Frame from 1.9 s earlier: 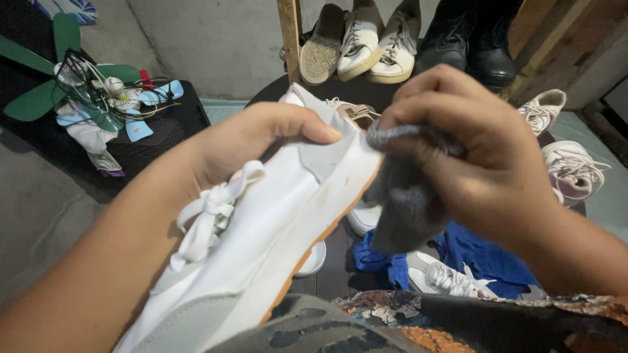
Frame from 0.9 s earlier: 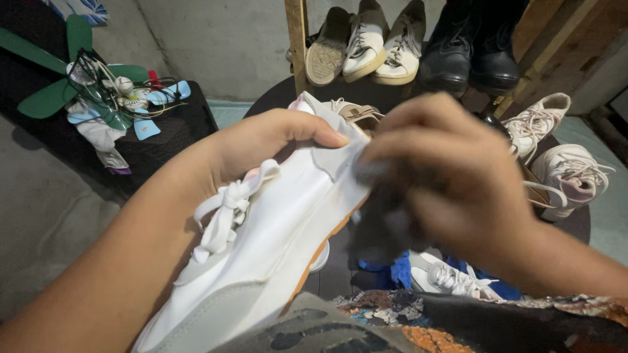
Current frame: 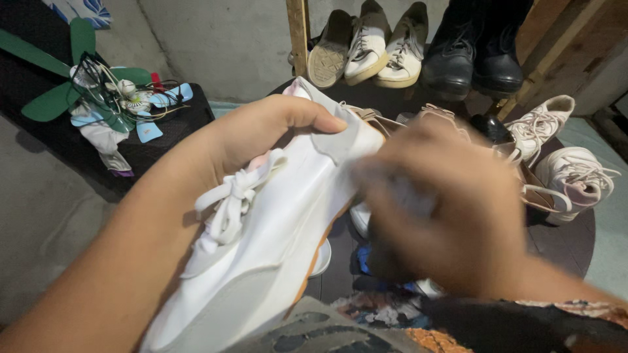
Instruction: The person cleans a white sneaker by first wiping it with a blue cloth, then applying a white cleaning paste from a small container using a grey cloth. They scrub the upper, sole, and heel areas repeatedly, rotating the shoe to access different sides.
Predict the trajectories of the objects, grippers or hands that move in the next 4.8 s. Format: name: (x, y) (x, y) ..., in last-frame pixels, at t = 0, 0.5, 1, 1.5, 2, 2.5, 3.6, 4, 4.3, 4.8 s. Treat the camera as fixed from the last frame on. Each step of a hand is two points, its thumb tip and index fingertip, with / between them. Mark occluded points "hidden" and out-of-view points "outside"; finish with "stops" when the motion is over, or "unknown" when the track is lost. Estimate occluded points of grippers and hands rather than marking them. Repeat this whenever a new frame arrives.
white sneaker with grey panels and orange sole: (273, 224) (278, 216) (277, 214) (270, 212) (272, 215) (263, 214) (257, 212) (263, 214) (266, 215) (270, 223)
grey cloth: (397, 211) (393, 210) (382, 214) (406, 181) (395, 199) (373, 208) (396, 180) (398, 184) (402, 185) (399, 209)
left hand: (335, 124)/(351, 137) (336, 118)/(353, 128) (340, 111)/(356, 122) (336, 113)/(355, 122) (332, 112)/(350, 123) (324, 106)/(342, 118) (321, 112)/(339, 130) (328, 108)/(344, 135) (316, 129)/(323, 158) (327, 120)/(346, 129)
right hand: (354, 174)/(356, 159) (358, 160)/(358, 136) (361, 206)/(354, 178) (369, 145)/(364, 117) (379, 171)/(377, 148) (343, 198)/(334, 168) (353, 144)/(355, 122) (357, 154)/(354, 126) (389, 129)/(390, 115) (375, 150)/(374, 133)

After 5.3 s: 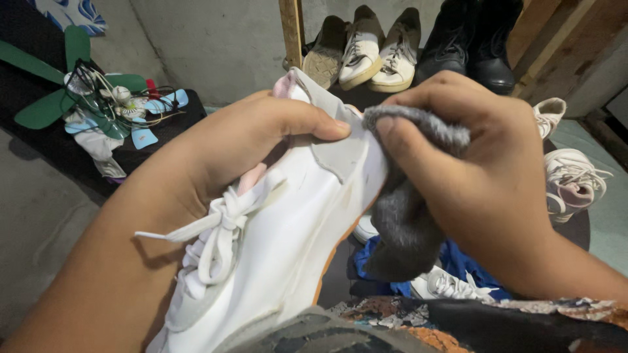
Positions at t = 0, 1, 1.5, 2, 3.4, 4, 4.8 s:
white sneaker with grey panels and orange sole: (280, 226) (273, 207) (274, 210) (320, 167) (303, 157) (313, 187) (310, 196)
grey cloth: (404, 201) (394, 205) (400, 194) (421, 152) (372, 177) (407, 203) (369, 211)
left hand: (331, 132)/(343, 142) (334, 102)/(349, 117) (330, 107)/(349, 118) (323, 124)/(363, 94) (323, 107)/(336, 108) (338, 149)/(356, 153) (346, 171)/(362, 175)
right hand: (392, 138)/(388, 127) (357, 181)/(350, 153) (381, 136)/(382, 113) (417, 98)/(396, 55) (357, 191)/(339, 168) (380, 204)/(352, 184) (374, 253)/(352, 242)

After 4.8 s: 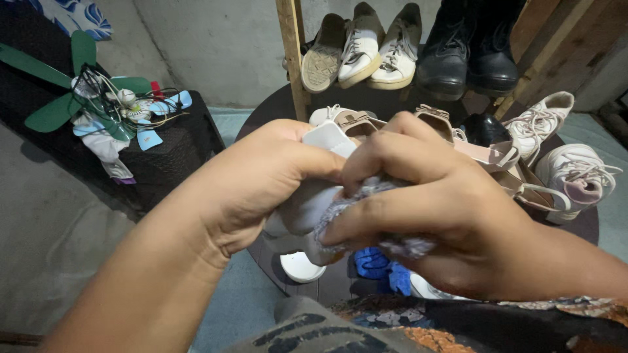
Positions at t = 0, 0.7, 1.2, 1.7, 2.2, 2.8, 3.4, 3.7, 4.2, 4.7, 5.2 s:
white sneaker with grey panels and orange sole: (309, 196) (307, 202) (316, 191) (327, 204) (315, 212) (245, 203) (233, 242) (234, 228) (227, 234) (231, 231) (214, 205)
grey cloth: (368, 211) (352, 219) (446, 192) (419, 205) (410, 212) (397, 224) (348, 278) (322, 276) (324, 274) (332, 283) (338, 241)
left hand: (345, 171)/(362, 174) (349, 169)/(369, 161) (330, 145)/(349, 146) (345, 167)/(366, 166) (347, 177)/(363, 171) (242, 163)/(266, 164) (250, 232)/(245, 234) (239, 241)/(235, 213) (225, 245)/(226, 220) (228, 235)/(227, 213) (206, 184)/(216, 177)
right hand: (374, 253)/(351, 242) (379, 259)/(345, 262) (421, 197)/(410, 178) (388, 193)/(380, 182) (370, 233)/(361, 217) (373, 184)/(366, 185) (328, 248)/(330, 243) (307, 278)/(318, 237) (315, 284)/(321, 258) (319, 288)/(323, 267) (347, 196)/(333, 203)

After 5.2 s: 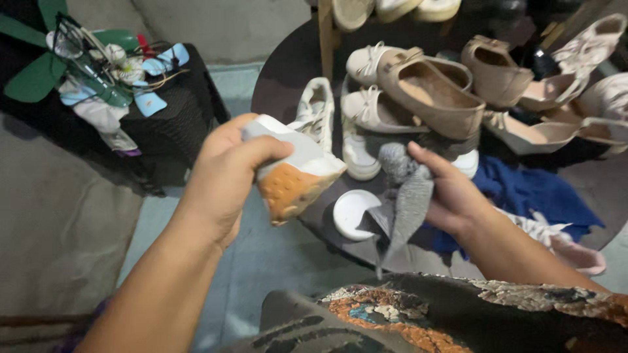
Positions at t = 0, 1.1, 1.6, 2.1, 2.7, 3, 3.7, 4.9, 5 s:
white sneaker with grey panels and orange sole: (294, 167) (495, 99) (516, 91) (509, 89) (510, 90) (505, 88) (518, 102) (543, 80) (527, 82)
grey cloth: (404, 196) outside outside outside outside outside outside outside outside
left hand: (285, 143)/(292, 134) (476, 51)/(484, 47) (514, 23)/(521, 28) (492, 29)/(505, 29) (501, 11)/(518, 26) (490, 25)/(497, 30) (500, 31)/(509, 49) (506, 22)/outside (488, 19)/(509, 1)
right hand: (414, 146)/(394, 156) (605, 140)/(584, 113) outside/(599, 95) outside/(606, 97) (573, 166)/(608, 85) (561, 155)/(623, 104) outside outside outside

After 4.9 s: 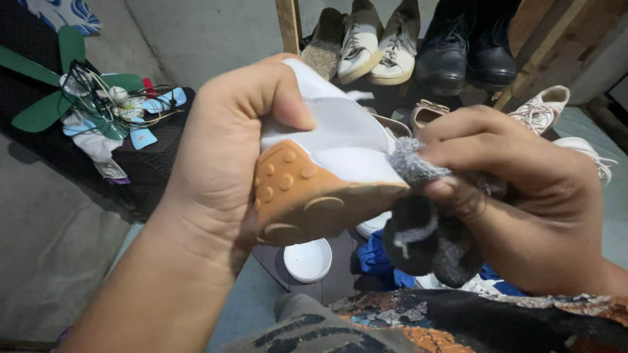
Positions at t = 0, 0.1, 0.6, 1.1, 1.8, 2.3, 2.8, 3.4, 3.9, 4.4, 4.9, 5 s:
white sneaker with grey panels and orange sole: (329, 152) (328, 152) (307, 148) (303, 144) (296, 132) (254, 132) (221, 187) (188, 211) (183, 208) (183, 203) (207, 188) (223, 189)
grey cloth: (427, 216) (432, 211) (422, 201) (390, 212) (393, 192) (412, 184) (347, 278) (321, 264) (331, 285) (337, 257) (325, 232) (323, 234)
left hand: (295, 113)/(304, 100) (292, 109)/(301, 99) (260, 108)/(257, 97) (264, 114)/(254, 103) (244, 116)/(219, 105) (177, 104)/(156, 115) (168, 170)/(155, 174) (148, 195)/(136, 192) (146, 190)/(141, 182) (144, 183)/(147, 167) (169, 165)/(159, 159) (188, 170)/(174, 166)
right hand: (425, 187)/(409, 160) (425, 178)/(408, 153) (408, 173)/(393, 154) (384, 171)/(376, 154) (385, 138)/(381, 128) (394, 137)/(396, 133) (325, 240)/(328, 239) (308, 282)/(315, 245) (317, 290)/(321, 264) (342, 217)/(331, 222) (312, 205)/(309, 181) (310, 207)/(306, 187)

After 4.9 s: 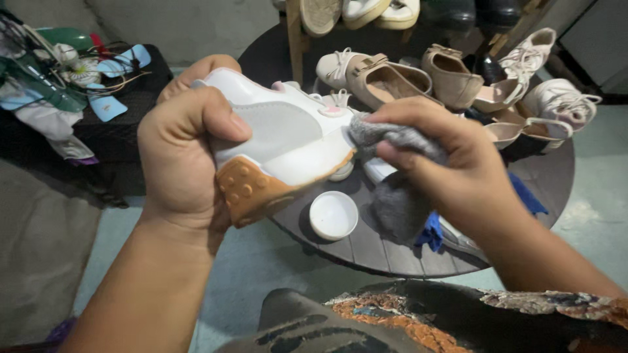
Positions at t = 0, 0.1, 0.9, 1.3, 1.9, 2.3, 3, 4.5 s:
white sneaker with grey panels and orange sole: (277, 142) (300, 141) (318, 93) (329, 82) (331, 89) (314, 68) (295, 57) (317, 59)
grey cloth: (397, 181) (398, 183) (419, 149) (446, 128) (427, 148) (417, 148) (424, 135) (475, 128)
left hand: (228, 118)/(219, 110) (255, 121)/(241, 117) (269, 64)/(270, 41) (267, 58)/(253, 61) (271, 59)/(265, 48) (246, 35)/(242, 30) outside/(194, 29) (250, 15)/(247, 11)
right hand: (381, 154)/(371, 128) (380, 156)/(374, 134) (449, 140)/(410, 97) (469, 94)/(442, 69) (437, 115)/(424, 89) (430, 126)/(412, 89) (428, 81)/(421, 69) (505, 41)/(481, 38)

